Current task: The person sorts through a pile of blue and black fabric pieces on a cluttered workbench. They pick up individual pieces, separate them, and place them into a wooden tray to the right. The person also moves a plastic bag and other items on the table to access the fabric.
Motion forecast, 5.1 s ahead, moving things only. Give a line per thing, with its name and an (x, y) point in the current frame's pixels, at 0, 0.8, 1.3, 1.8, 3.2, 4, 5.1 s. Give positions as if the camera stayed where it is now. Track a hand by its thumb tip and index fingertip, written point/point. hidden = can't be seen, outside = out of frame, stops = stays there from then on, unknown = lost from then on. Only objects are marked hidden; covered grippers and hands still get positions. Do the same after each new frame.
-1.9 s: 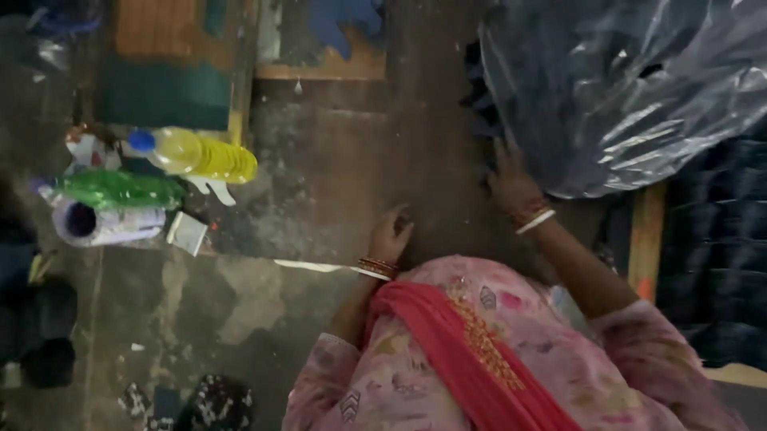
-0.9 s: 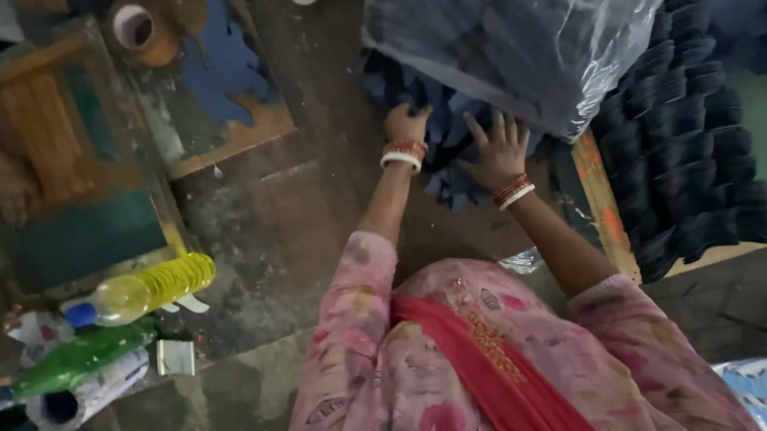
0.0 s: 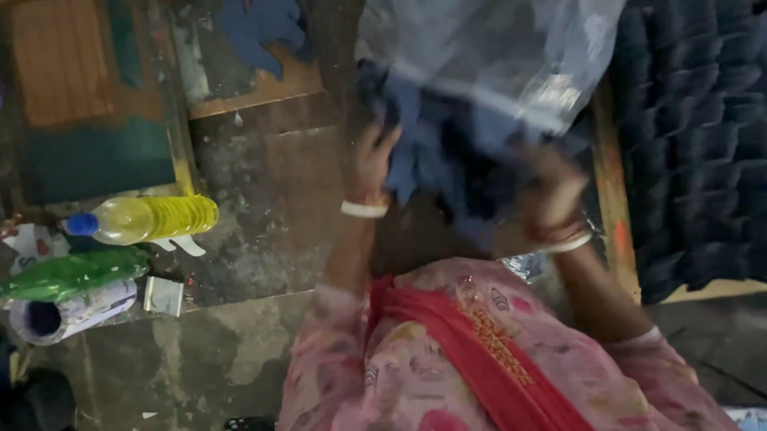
clear plastic bag: (491, 54) (480, 30) (474, 18) outside hidden hidden hidden
pile of blue and black fabric pieces: (467, 132) (450, 97) stops
stack of blue fabric cutouts: hidden hidden hidden hidden (394, 165) (359, 156) (352, 169)
left hand: (397, 132)/(394, 118) (389, 147)/(363, 116) (374, 145)/(355, 111) (378, 137)/(359, 102) (404, 165)/(401, 139) (378, 166)/(375, 150) (370, 179)/(371, 163)

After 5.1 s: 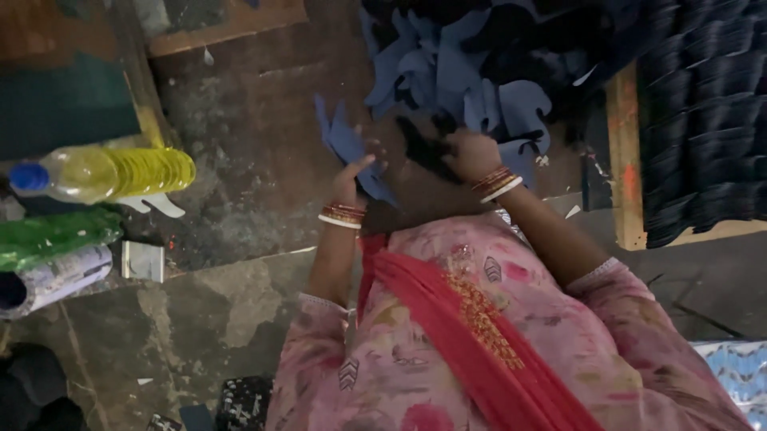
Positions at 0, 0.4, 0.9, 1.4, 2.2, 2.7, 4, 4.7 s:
stack of blue fabric cutouts: (351, 148) (405, 162) (369, 152) (363, 161) (374, 171) (364, 147) (358, 173) (397, 151)
left hand: (371, 159)/(371, 141) (407, 163)/(418, 158) (369, 160)/(385, 135) (375, 163)/(379, 150) (377, 164)/(387, 155) (370, 153)/(383, 147) (361, 166)/(370, 158) (395, 157)/(405, 150)
right hand: (445, 162)/(444, 137) (459, 139)/(449, 122) (475, 73)/(458, 65) (432, 156)/(431, 131) (432, 106)/(419, 75) (400, 175)/(397, 158) (409, 180)/(394, 159) (473, 103)/(492, 81)

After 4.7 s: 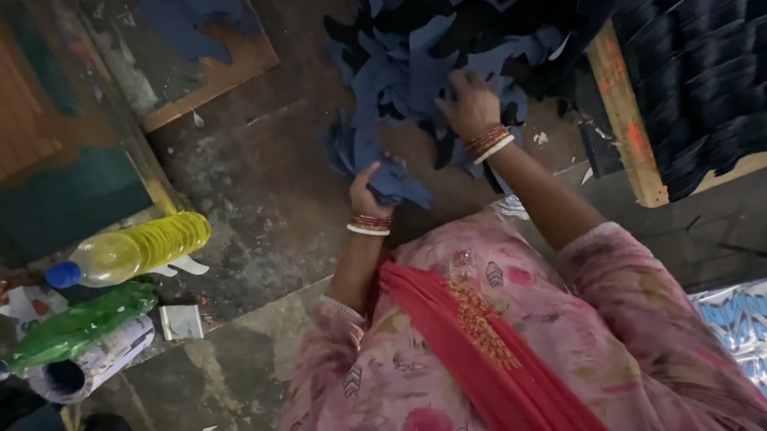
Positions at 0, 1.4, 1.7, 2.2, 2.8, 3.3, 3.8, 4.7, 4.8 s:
stack of blue fabric cutouts: (374, 162) (368, 165) (382, 162) (380, 165) (366, 163) (372, 142) (372, 165) (400, 158) (422, 160)
left hand: (373, 168)/(382, 159) (370, 173)/(382, 161) (375, 173)/(395, 168) (388, 188)/(385, 173) (370, 173)/(382, 160) (387, 163)/(403, 152) (379, 174)/(389, 166) (405, 169)/(422, 166) (431, 171)/(443, 167)
right hand: (439, 99)/(452, 75) (456, 116)/(465, 90) (411, 181)/(395, 163) (399, 138)/(388, 130) (452, 145)/(449, 108) (407, 153)/(400, 143) (436, 82)/(442, 56) (521, 163)/(523, 154) (466, 182)/(466, 159)

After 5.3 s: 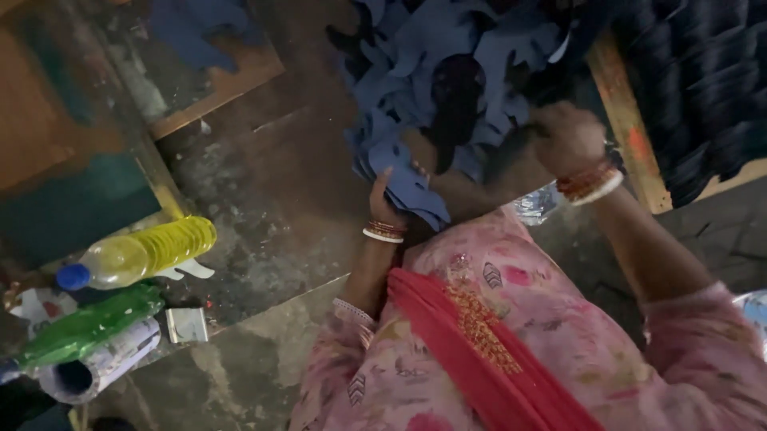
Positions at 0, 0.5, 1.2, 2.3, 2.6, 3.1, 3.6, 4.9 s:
stack of blue fabric cutouts: (394, 168) (385, 172) (373, 155) (376, 178) (379, 175) (358, 176) (357, 170) (328, 175)
left hand: (387, 169)/(410, 162) (364, 169)/(389, 155) (388, 169)/(397, 164) (360, 179)/(379, 166) (366, 188)/(382, 168) (341, 187)/(366, 159) (342, 182)/(369, 160) (327, 186)/(342, 168)
right hand: (540, 134)/(532, 116) (454, 147)/(442, 132) (394, 167)/(381, 152) (429, 163)/(419, 146) (422, 197)/(388, 200) (421, 162)/(417, 149) (464, 120)/(456, 117) (425, 147)/(412, 139)

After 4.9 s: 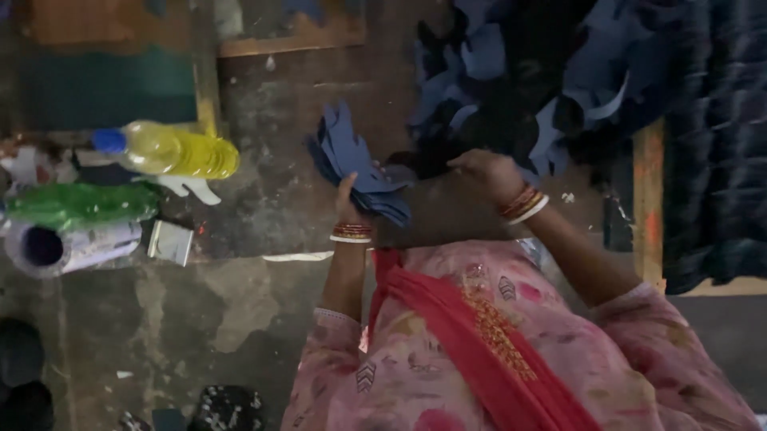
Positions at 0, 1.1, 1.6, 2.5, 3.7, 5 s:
stack of blue fabric cutouts: (357, 164) (361, 202) (377, 203) (335, 218) (351, 168) (356, 173)
left hand: (353, 174)/(371, 163) (356, 211)/(367, 198) (366, 208)/(377, 192) (333, 235)/(337, 218) (358, 182)/(374, 165) (338, 186)/(364, 163)
right hand: (461, 172)/(452, 160) (439, 128)/(445, 110) (396, 216)/(374, 204) (396, 160)/(390, 155) (395, 236)/(378, 206) (444, 189)/(426, 170)

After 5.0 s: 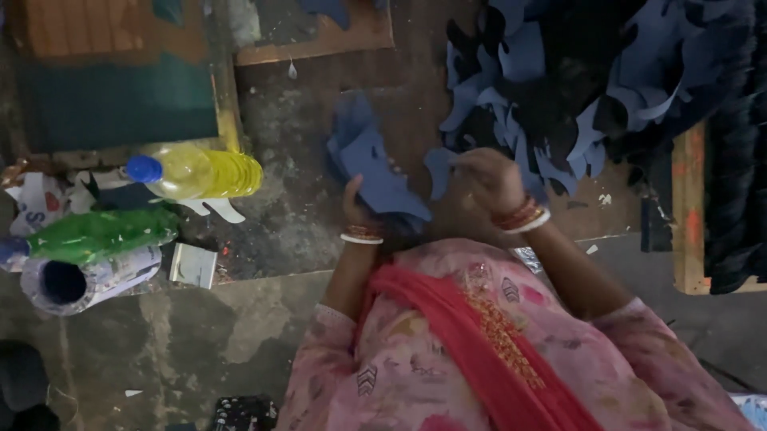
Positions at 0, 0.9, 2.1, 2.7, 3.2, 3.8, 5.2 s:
stack of blue fabric cutouts: (374, 165) (416, 157) (395, 146) (384, 150) (414, 155) (404, 152) (403, 163)
left hand: (357, 178)/(381, 154) (411, 175)/(432, 158) (394, 170)/(414, 159) (371, 173)/(383, 157) (415, 170)/(426, 159) (397, 176)/(418, 161) (394, 180)/(418, 162)
right hand: (468, 181)/(450, 162) (418, 147)/(411, 130) (419, 198)/(415, 181) (546, 135)/(594, 110) (479, 149)/(471, 136) (526, 83)/(528, 69) (518, 73)/(514, 64)

